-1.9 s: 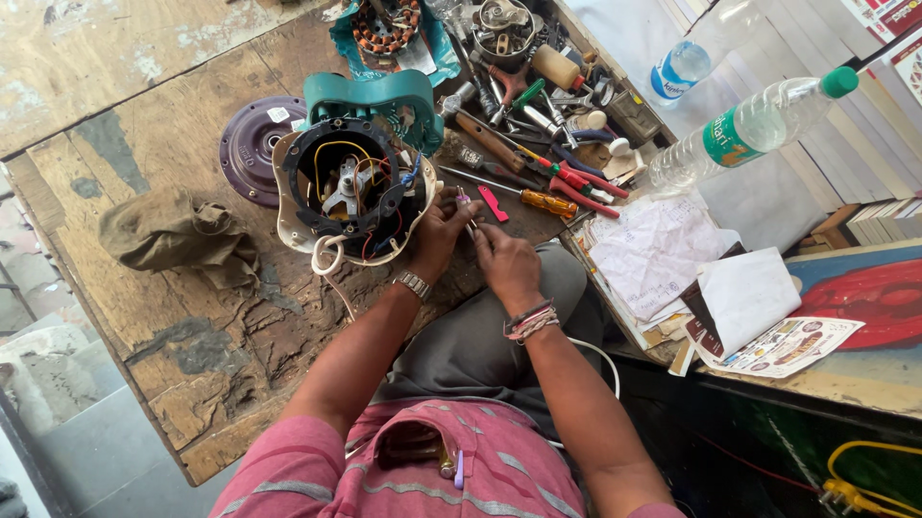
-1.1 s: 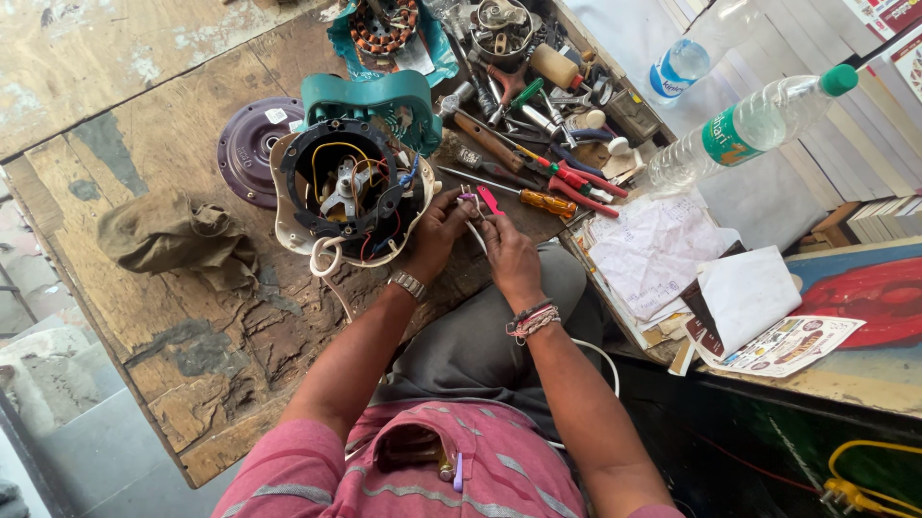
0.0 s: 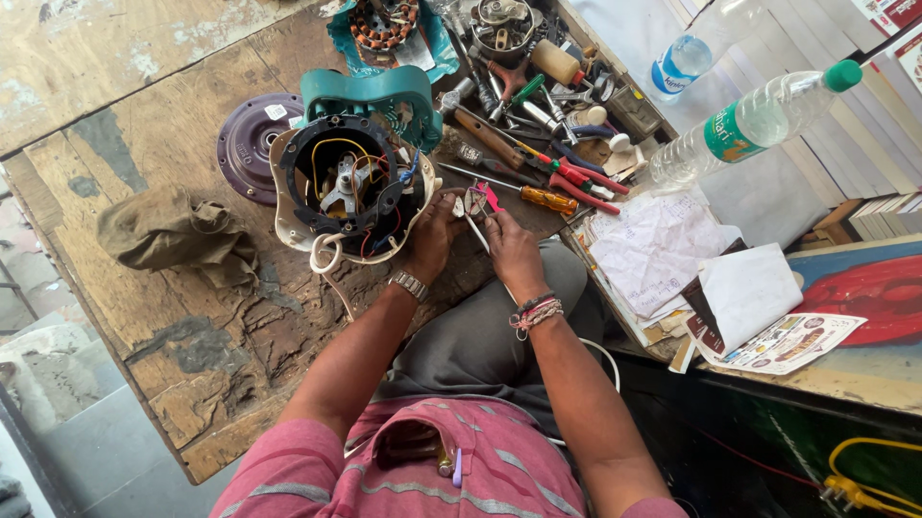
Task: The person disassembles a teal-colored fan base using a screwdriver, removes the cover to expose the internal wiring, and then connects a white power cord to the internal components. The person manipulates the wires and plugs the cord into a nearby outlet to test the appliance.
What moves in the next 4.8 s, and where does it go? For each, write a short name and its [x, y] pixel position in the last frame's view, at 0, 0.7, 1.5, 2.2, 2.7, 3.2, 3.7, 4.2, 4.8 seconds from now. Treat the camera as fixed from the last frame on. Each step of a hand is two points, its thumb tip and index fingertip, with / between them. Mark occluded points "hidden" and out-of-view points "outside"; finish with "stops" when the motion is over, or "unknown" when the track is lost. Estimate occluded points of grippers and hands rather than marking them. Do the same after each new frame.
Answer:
white power cord with plug: [477, 230] [472, 221] [488, 221] [481, 235] [494, 238] [512, 235] [515, 266] [504, 268] [524, 313]
small white plug cover: [458, 207] [456, 207] [465, 211] hidden hidden [479, 212] [477, 212] [470, 217] [466, 216]
small green-handled screwdriver: hidden [493, 231] [505, 230] hidden hidden hidden hidden hidden [604, 341]
left hand: [449, 192]/[465, 187] [446, 192]/[462, 182] [468, 213]/[467, 177] [457, 201]/[469, 196] [469, 209]/[475, 207] [475, 210]/[476, 212] [464, 202]/[471, 201] [481, 236]/[488, 238] [473, 236]/[478, 244]
right hand: [487, 219]/[489, 219] [475, 224]/[488, 226] [487, 225]/[491, 227] [478, 231]/[475, 235] [493, 222]/[483, 225] [508, 211]/[493, 218] [489, 223]/[486, 221] [482, 239]/[479, 222] [593, 341]/[597, 324]

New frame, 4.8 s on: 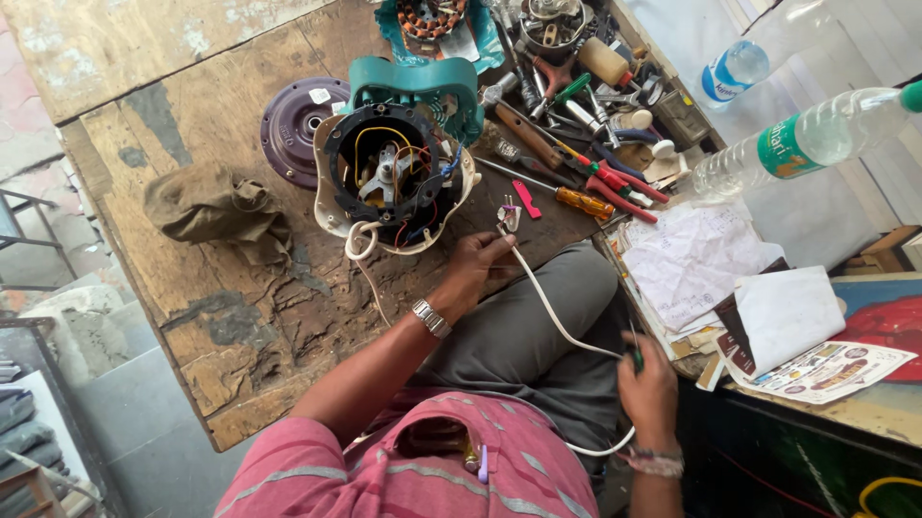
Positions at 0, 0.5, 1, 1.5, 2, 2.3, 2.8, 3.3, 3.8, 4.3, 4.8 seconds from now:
white power cord with plug: [555, 319] [591, 340] [679, 281] [627, 280] [609, 295] [603, 306] [608, 313] [603, 289] [626, 283] stops
small green-handled screwdriver: [635, 355] [695, 402] [811, 218] [724, 262] [588, 304] [503, 330] [516, 270] [496, 259] [495, 249] hidden hidden
blue internal wires: [448, 165] [448, 165] [448, 165] [448, 165] [448, 165] [448, 165] [448, 165] [448, 165] [437, 162] [426, 158] [414, 155]
left hand: [510, 238]/[515, 246] [500, 236]/[503, 242] [505, 219]/[512, 221] [480, 291]/[486, 286] [391, 329]/[357, 339] [382, 325]/[375, 342] [347, 298]/[343, 301] [311, 223]/[305, 220] [433, 177]/[419, 181] [418, 160]/[407, 162] [403, 170]/[400, 170]
right hand: [624, 354]/[629, 336] [675, 388]/[675, 389] [779, 198]/[776, 210] [695, 245]/[702, 233] [477, 329]/[483, 306] [486, 345]/[487, 335] [509, 268]/[512, 262] [493, 256]/[494, 247] [496, 253]/[498, 246] [487, 263]/[483, 253] [488, 258]/[488, 245]

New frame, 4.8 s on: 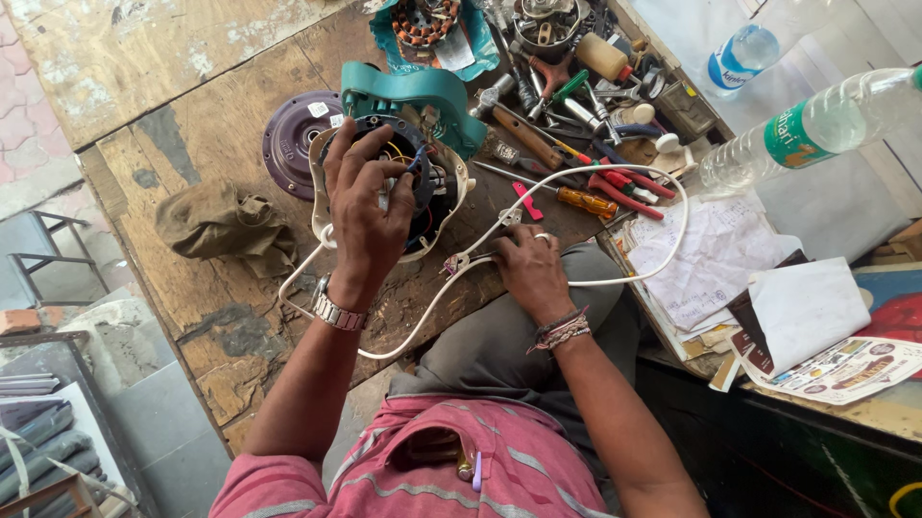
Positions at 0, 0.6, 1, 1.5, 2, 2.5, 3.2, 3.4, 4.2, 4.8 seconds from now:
teal plastic base cover: [413, 98] [413, 98] [431, 95] [418, 150] stops
blue internal wires: [419, 163] [443, 161] [452, 176] [453, 178] [451, 182] [449, 182] [447, 184] [441, 188] [441, 186] [445, 177]
left hand: [409, 178]/[405, 179] [438, 209]/[437, 205] [433, 198]/[427, 200] [433, 195]/[427, 199] [437, 194]/[436, 185] [432, 194]/[429, 189] [430, 192]/[425, 191] [423, 194]/[420, 189] [422, 193]/[417, 188] [426, 201]/[418, 196]
right hand: [498, 259]/[497, 246] [459, 174]/[445, 160] [470, 163]/[461, 155] [464, 186]/[454, 162] [449, 196]/[445, 181] [448, 190]/[443, 182] [446, 182]/[438, 184] [446, 191]/[437, 191] [441, 192]/[438, 167] [443, 188]/[432, 165]

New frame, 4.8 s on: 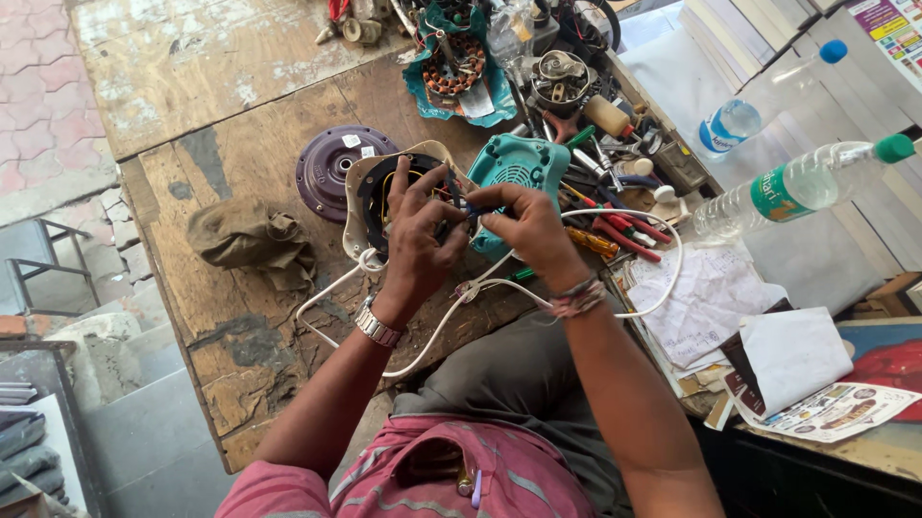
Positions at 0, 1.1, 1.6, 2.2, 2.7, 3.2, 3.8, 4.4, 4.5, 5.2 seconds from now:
right hand: [478, 218]/[470, 197] [488, 209]/[487, 204] [504, 185]/[490, 184] [463, 215]/[465, 197] [475, 196]/[476, 200] [469, 219]/[460, 202] [468, 218]/[457, 201] [470, 212]/[460, 207] [470, 213]/[461, 210] [468, 225]/[451, 216]

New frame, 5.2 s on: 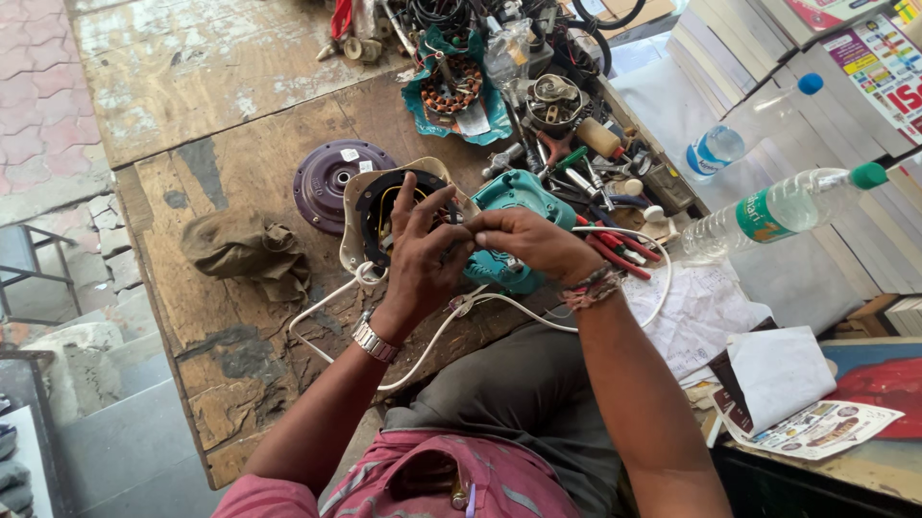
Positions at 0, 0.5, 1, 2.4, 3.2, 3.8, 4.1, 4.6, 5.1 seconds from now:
right hand: [477, 244]/[460, 235] [467, 240]/[469, 228] [481, 215]/[481, 215] [475, 230]/[469, 218] [484, 226]/[479, 226] [496, 260]/[495, 256] [487, 269]/[485, 261] [478, 232]/[487, 212] [500, 219]/[495, 210]

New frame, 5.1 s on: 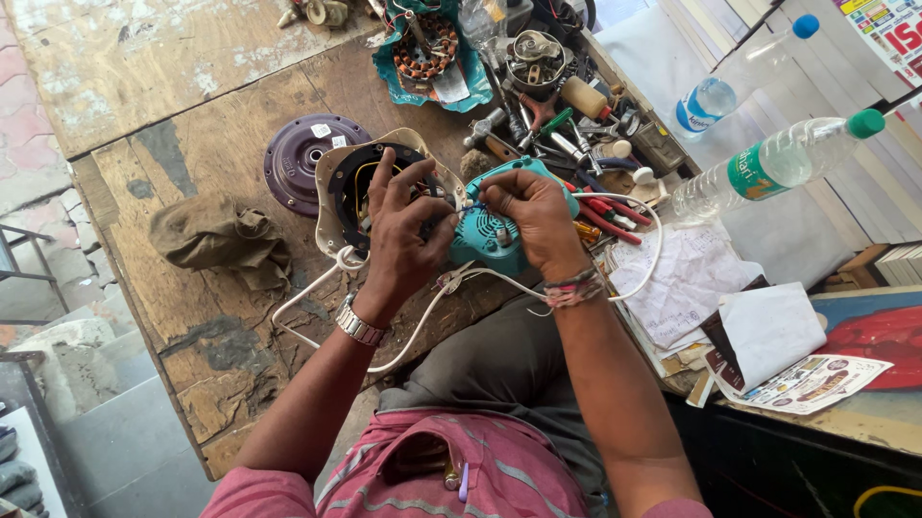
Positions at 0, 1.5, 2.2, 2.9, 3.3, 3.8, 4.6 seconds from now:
blue internal wires: [471, 206] [478, 216] [471, 199] [466, 233] [462, 235] [460, 242] [460, 242]
left hand: [453, 221]/[449, 221] [469, 231]/[459, 232] [453, 233]/[446, 245] [437, 216]/[430, 227] [435, 223]/[429, 230] [444, 270]/[447, 269] [414, 349]/[427, 327]
right hand: [489, 189]/[483, 180] [489, 195]/[488, 195] [505, 160]/[502, 159] [521, 269]/[520, 260] [491, 330]/[476, 323] [508, 349]/[498, 342] [559, 338]/[535, 328]

